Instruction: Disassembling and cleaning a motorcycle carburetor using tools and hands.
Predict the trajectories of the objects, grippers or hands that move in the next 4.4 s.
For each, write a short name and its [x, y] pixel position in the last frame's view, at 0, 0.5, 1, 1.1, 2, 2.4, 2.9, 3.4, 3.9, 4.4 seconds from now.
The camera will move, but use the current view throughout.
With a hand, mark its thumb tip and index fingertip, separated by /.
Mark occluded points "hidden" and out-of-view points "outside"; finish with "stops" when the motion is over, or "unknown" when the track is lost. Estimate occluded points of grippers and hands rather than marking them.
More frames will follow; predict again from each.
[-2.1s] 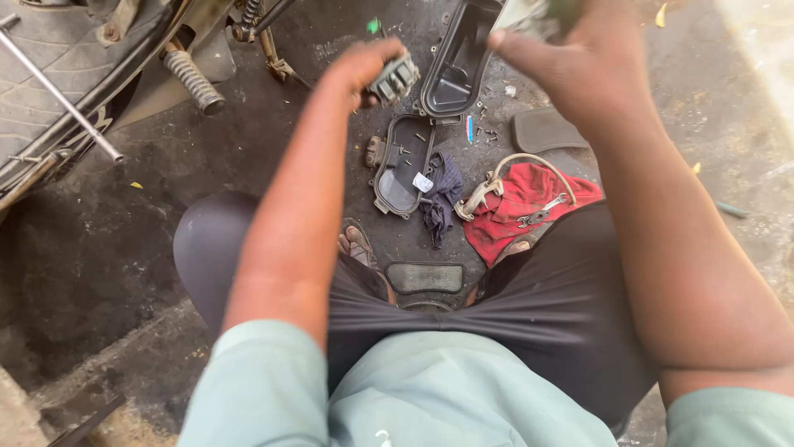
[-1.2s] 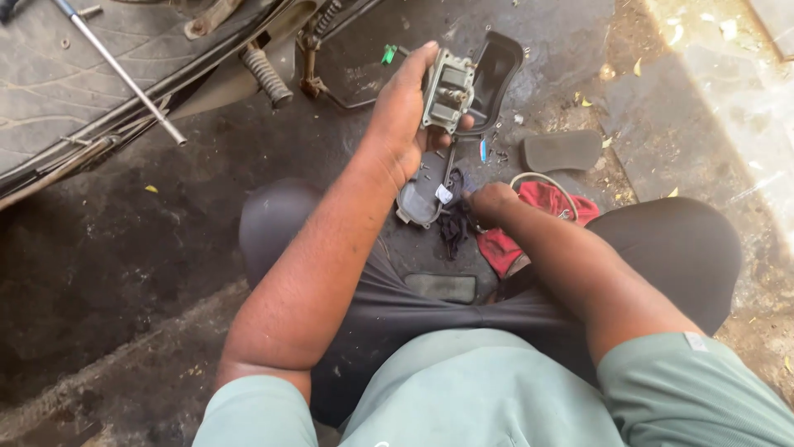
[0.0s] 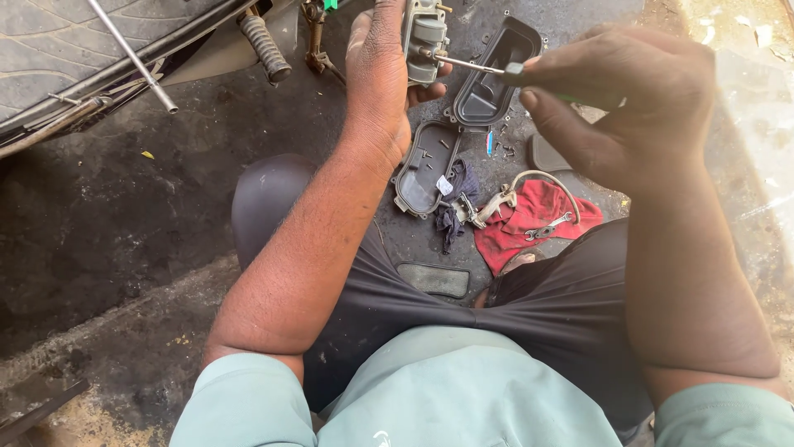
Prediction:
grey metal carburetor body: [426, 40] [422, 37] [403, 30] [397, 27] [405, 46] [423, 55] stops
green-handled screwdriver: [515, 75] [501, 70] [484, 79] [478, 83] [494, 98] [510, 70] [515, 68] [518, 66] [515, 83] [515, 85]
left hand: outside/[410, 18] outside/[406, 17] outside outside outside/[383, 8] outside/[414, 32] [400, 4]/[428, 35] [403, 3]/[437, 39] outside/[432, 31] [403, 0]/[439, 36]
right hand: [541, 91]/[542, 74] [509, 89]/[515, 73] [488, 89]/[493, 62] [484, 92]/[472, 75] [472, 98]/[487, 47] [531, 55]/[537, 49] [513, 80]/[532, 74] [537, 91]/[546, 71] [525, 97]/[538, 88] [513, 99]/[538, 92]

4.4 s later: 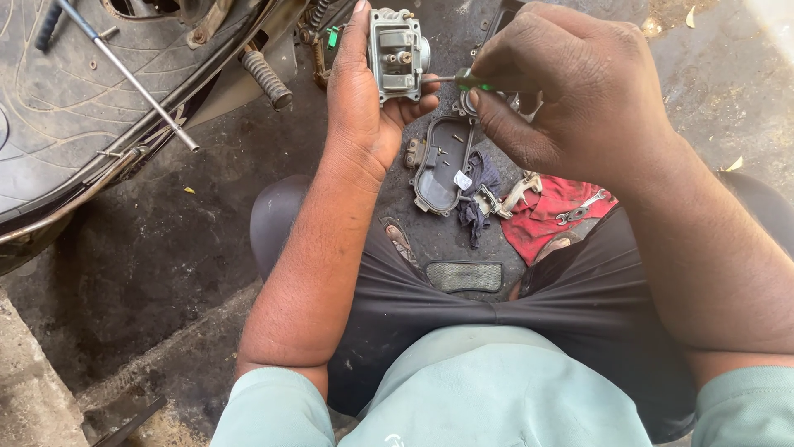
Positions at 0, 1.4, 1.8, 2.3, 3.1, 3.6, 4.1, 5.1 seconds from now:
grey metal carburetor body: [397, 56] [405, 59] [408, 60] stops
green-handled screwdriver: [466, 78] [475, 65] [468, 65] [463, 64] [464, 58] [470, 58] stops
small brass carburetor jet: [390, 58] [400, 63] [402, 65] [403, 65] [410, 66] stops
left hand: [357, 12]/[407, 35] [366, 13]/[413, 36] [372, 15]/[419, 39] stops
right hand: [469, 92]/[492, 81] [496, 76]/[508, 64] [490, 79]/[499, 64] [472, 76]/[496, 75] [475, 73]/[496, 71] [460, 87]/[501, 29] [500, 72]/[513, 38] [506, 52]/[542, 23]

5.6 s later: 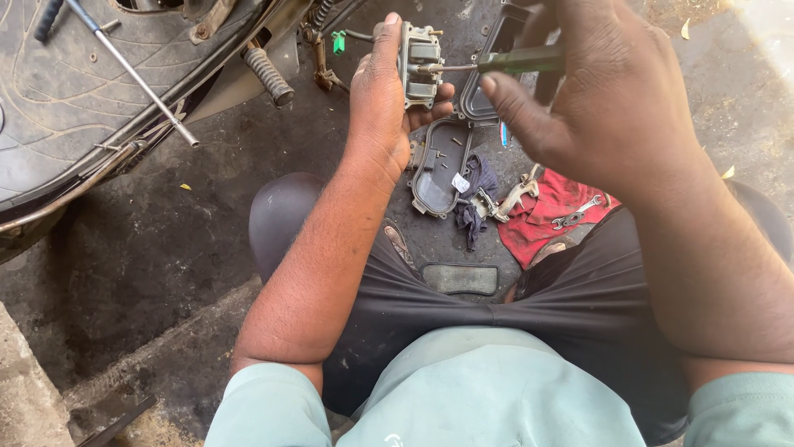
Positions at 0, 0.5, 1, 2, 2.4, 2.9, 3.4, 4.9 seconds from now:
grey metal carburetor body: [422, 67] [429, 69] [437, 70] [412, 53] [413, 54] [416, 66] [395, 71] [394, 73]
green-handled screwdriver: [491, 63] [484, 83] [478, 100] [541, 61] [569, 41] [617, 119] [654, 304] [687, 306]
small brass carburetor jet: [432, 68] [441, 73] [451, 75] [480, 80] [507, 68] hidden hidden hidden
left hand: [389, 19]/[424, 46] [397, 20]/[432, 47] [410, 25]/[427, 42] [375, 11]/[415, 31] [377, 13]/[415, 30] [383, 12]/[422, 35] [366, 16]/[403, 38] [366, 16]/[402, 40]
right hand: [494, 83]/[533, 25] [500, 75]/[494, 61] [454, 83]/[470, 80] [497, 84]/[501, 68] [521, 64]/[529, 44] [524, 181]/[551, 163] outside unknown

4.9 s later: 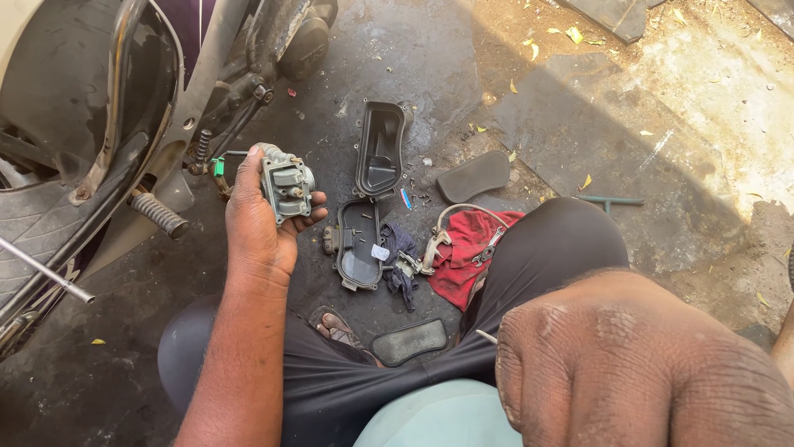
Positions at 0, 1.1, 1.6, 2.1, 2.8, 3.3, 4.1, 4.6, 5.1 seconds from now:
right hand: outside/[700, 421] outside/[689, 401] outside/[687, 402] [721, 446]/[684, 399] [718, 435]/[693, 400] outside/[687, 404] outside/[689, 402] outside/[688, 408] [713, 441]/[688, 401]

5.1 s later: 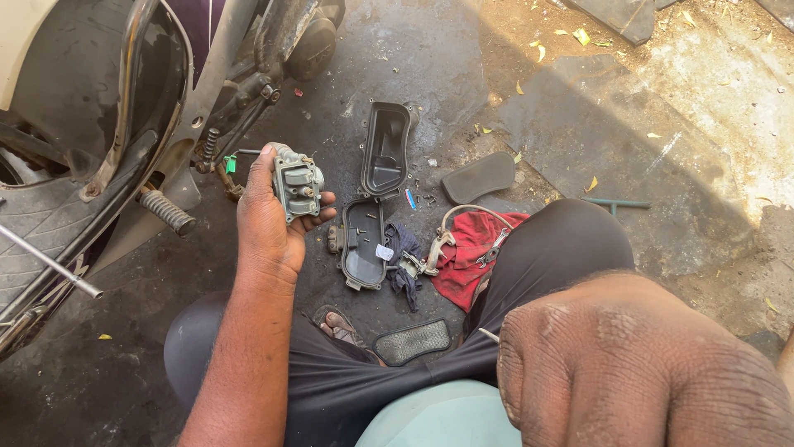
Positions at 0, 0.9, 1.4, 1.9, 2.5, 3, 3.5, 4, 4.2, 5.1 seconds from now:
grey metal carburetor body: [298, 185] [299, 186] [298, 184] [297, 186] [299, 186] [297, 182] [296, 179] [296, 181] [298, 182] [293, 164]
green-handled screwdriver: [490, 335] [489, 334] [487, 333] [487, 334] [553, 216] [517, 46] [589, 13] [612, 15] [613, 17] hidden
small brass carburetor jet: hidden hidden hidden hidden hidden hidden outside outside outside [385, 157]
left hand: [264, 149]/[299, 159] [265, 150]/[301, 161] [264, 149]/[299, 159] [262, 149]/[298, 159] [266, 150]/[304, 161] [266, 146]/[300, 158] [267, 143]/[301, 157] [266, 144]/[302, 158] [268, 146]/[303, 159] [254, 137]/[292, 146]
right hand: [721, 439]/[696, 399] [722, 444]/[691, 400] outside/[692, 404] outside/[689, 404] [450, 223]/[428, 217] [462, 21]/[477, 20] outside outside outside [342, 176]/[351, 162]

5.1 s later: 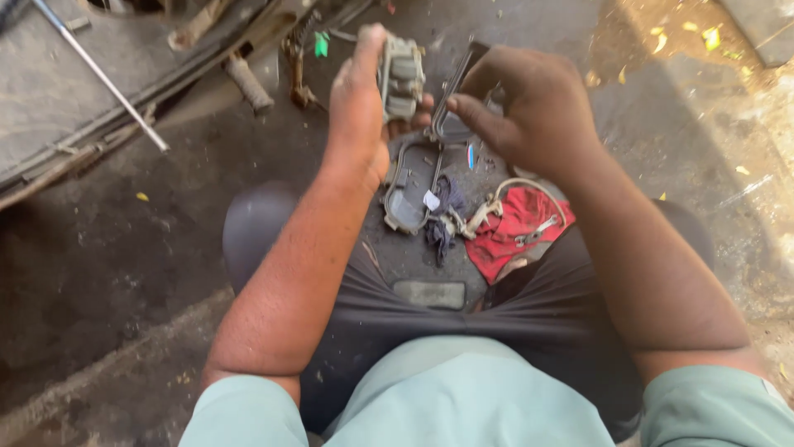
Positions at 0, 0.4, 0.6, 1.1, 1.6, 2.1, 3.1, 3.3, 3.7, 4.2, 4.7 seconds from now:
grey metal carburetor body: [402, 78] [399, 89] [396, 90] [365, 75] [341, 64] [354, 65] [375, 69] [375, 72] [354, 65] [390, 87] [415, 100]
green-handled screwdriver: hidden hidden hidden [487, 62] [429, 106] [434, 115] [410, 117] [410, 118] [421, 120] [471, 97] [469, 111]
small brass carburetor jet: [543, 97] [457, 139] [424, 155] [424, 155] [424, 155] [424, 155] hidden hidden hidden hidden hidden
left hand: [376, 33]/[406, 58] [365, 45]/[399, 61] [365, 47]/[399, 62] [321, 30]/[360, 51] [299, 22]/[327, 34] [314, 27]/[330, 31] [356, 34]/[350, 40] [357, 35]/[353, 45] [322, 19]/[346, 35] [356, 35]/[403, 51] [382, 48]/[428, 68]
right hand: [454, 107]/[470, 95] [439, 172]/[440, 164] [434, 139]/[434, 125] [525, 68]/[507, 75] [435, 111]/[445, 104] [429, 124]/[447, 110] [419, 139]/[408, 113] [418, 141]/[411, 112] [420, 131]/[411, 107] [440, 122]/[450, 108] [437, 137]/[442, 78]

